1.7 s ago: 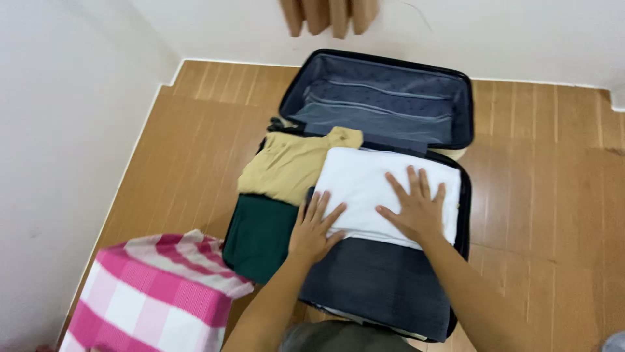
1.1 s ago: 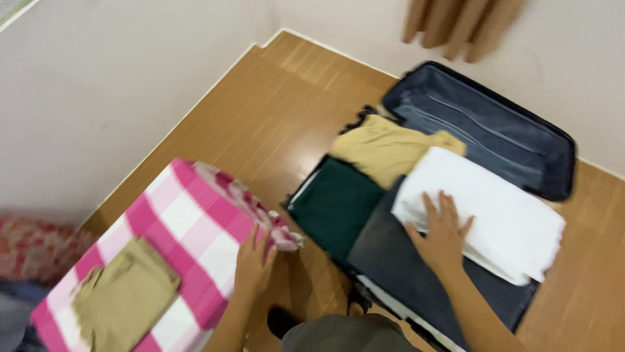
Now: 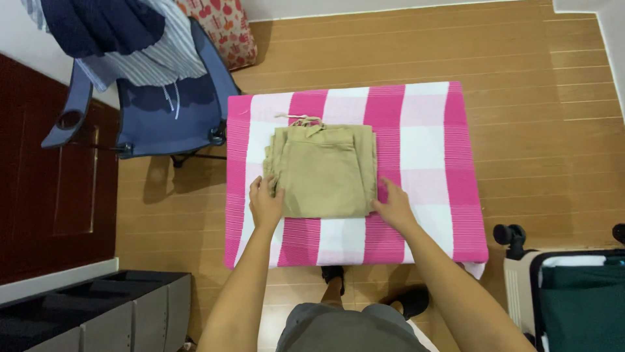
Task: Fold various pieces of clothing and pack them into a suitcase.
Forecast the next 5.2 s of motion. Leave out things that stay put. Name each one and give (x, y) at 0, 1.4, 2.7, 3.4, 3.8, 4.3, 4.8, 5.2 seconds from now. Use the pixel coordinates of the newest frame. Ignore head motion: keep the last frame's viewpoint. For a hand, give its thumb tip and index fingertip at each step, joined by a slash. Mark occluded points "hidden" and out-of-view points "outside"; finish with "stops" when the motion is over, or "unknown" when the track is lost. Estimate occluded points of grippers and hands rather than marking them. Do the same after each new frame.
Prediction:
folded khaki drawstring pants: (322, 171) (324, 209) outside outside outside outside hidden hidden
left hand: (281, 189)/(272, 176) (297, 201)/(294, 190) outside (595, 336)/outside (481, 270)/(498, 245) (317, 217)/(314, 193) (129, 261)/(131, 238) (62, 210)/(70, 191)
right hand: (371, 202)/(381, 178) (355, 222)/(357, 216) outside outside (585, 347)/outside (390, 246)/(397, 217) (237, 233)/(233, 210) (176, 174)/(175, 159)

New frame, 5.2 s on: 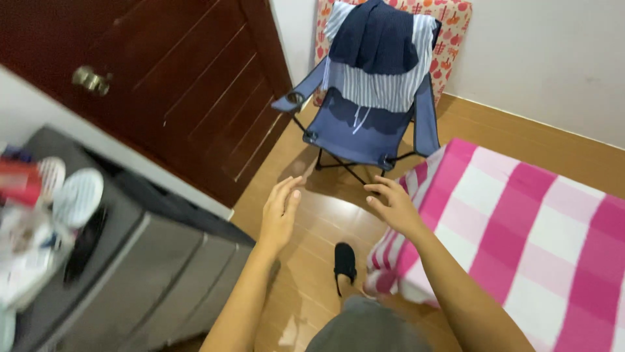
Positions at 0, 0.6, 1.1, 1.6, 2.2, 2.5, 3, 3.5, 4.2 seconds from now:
navy pinstriped skirt: (374, 39) (374, 39) (374, 39) (374, 39) (357, 53) (360, 48) (392, 48) (390, 134) (357, 331)
left hand: (297, 193)/(299, 179) (319, 83)/(322, 76) (327, 44)/(331, 46) (351, 26)/(350, 31) (340, 46)/(330, 45) (343, 41)/(338, 38) (373, 65)/(384, 53) (369, 122)/(383, 129) (360, 337)/(390, 351)
right hand: (368, 200)/(367, 187) (384, 109)/(384, 99) (382, 83)/(385, 77) (375, 64)/(378, 60) (367, 73)/(367, 70) (367, 81)/(367, 80) (376, 66)/(393, 68) (399, 141)/(413, 151) outside

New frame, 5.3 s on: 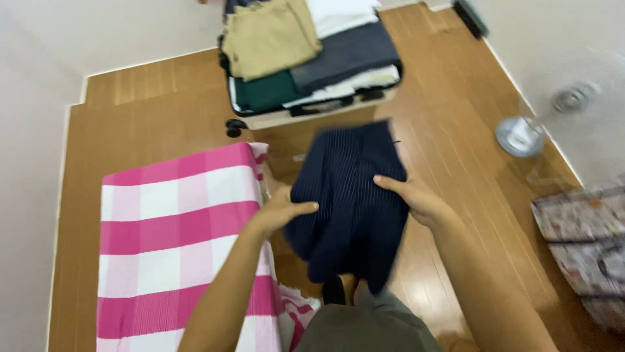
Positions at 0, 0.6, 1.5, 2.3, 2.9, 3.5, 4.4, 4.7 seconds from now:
navy pinstriped skirt: (350, 203) (205, 99) (206, 204) (195, 188) (211, 193) (238, 131) outside (369, 34)
left hand: (316, 208)/(317, 200) (175, 134)/(172, 126) (210, 258)/(205, 272) (204, 159)/(194, 169) (215, 208)/(224, 216) (229, 140)/(221, 147) (363, 27)/(361, 11) (325, 32)/(319, 46)
right hand: (378, 178)/(374, 175) (234, 115)/(227, 102) (242, 174)/(248, 158) (209, 167)/(222, 166) (208, 175)/(217, 181) (245, 107)/(246, 107) outside (414, 29)/(424, 22)

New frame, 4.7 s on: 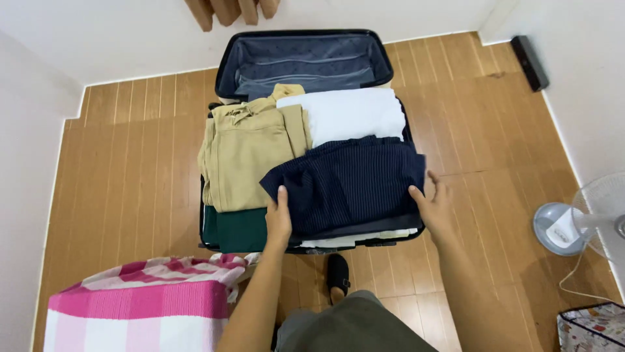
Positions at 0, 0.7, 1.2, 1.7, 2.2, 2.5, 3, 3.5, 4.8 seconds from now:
navy pinstriped skirt: (347, 186) (359, 193) (355, 194) (359, 193) (365, 190) (364, 192) (359, 186) (343, 193) (343, 193)
left hand: (282, 188)/(280, 189) (295, 200)/(300, 194) (313, 203)/(293, 195) (313, 183)/(293, 178) (344, 182)/(331, 151) (336, 172)/(324, 166) (353, 185)/(344, 155) (353, 200)/(348, 168) outside
right hand: (412, 187)/(429, 171) (421, 174)/(413, 164) (398, 174)/(409, 170) (398, 183)/(413, 175) (382, 175)/(398, 152) (382, 167)/(393, 159) (374, 171)/(382, 148) (357, 186)/(362, 166) (271, 299)/(259, 277)

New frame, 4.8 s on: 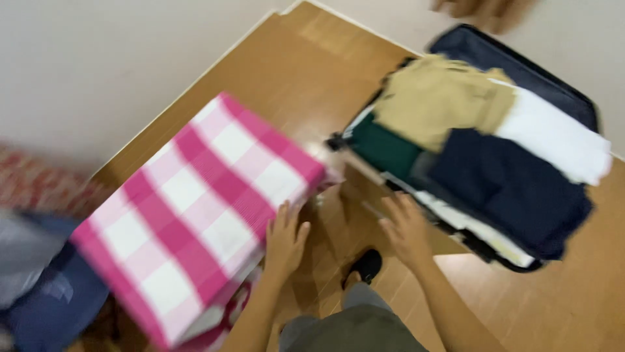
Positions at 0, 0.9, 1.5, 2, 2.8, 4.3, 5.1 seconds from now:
blue and white wide-striped shirt: (24, 254) (24, 254) (24, 254) (24, 254) outside (1, 247) (114, 330)
left hand: (306, 224)/(295, 204) outside outside outside outside outside outside
right hand: (386, 218)/(392, 197) (55, 320)/(43, 310) outside outside outside outside outside

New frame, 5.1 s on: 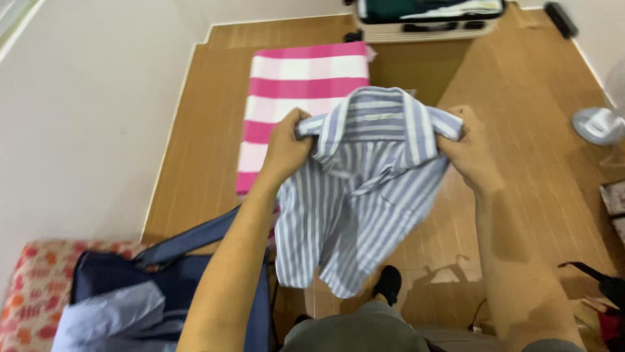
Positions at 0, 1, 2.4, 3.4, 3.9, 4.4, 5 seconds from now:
blue and white wide-striped shirt: (356, 186) (567, 107) outside (336, 23) (291, 114) (287, 115) (281, 103)
left hand: (311, 135)/(313, 122) (549, 46)/(522, 69) (390, 30)/(379, 30) (266, 78)/(256, 65) (243, 166)/(224, 179) (239, 177)/(240, 205) (222, 156)/(219, 163)
right hand: (434, 136)/(440, 124) (623, 69)/(607, 89) outside (362, 72)/(334, 65) (330, 105)/(321, 107) (269, 72)/(262, 62) (266, 73)/(266, 73)

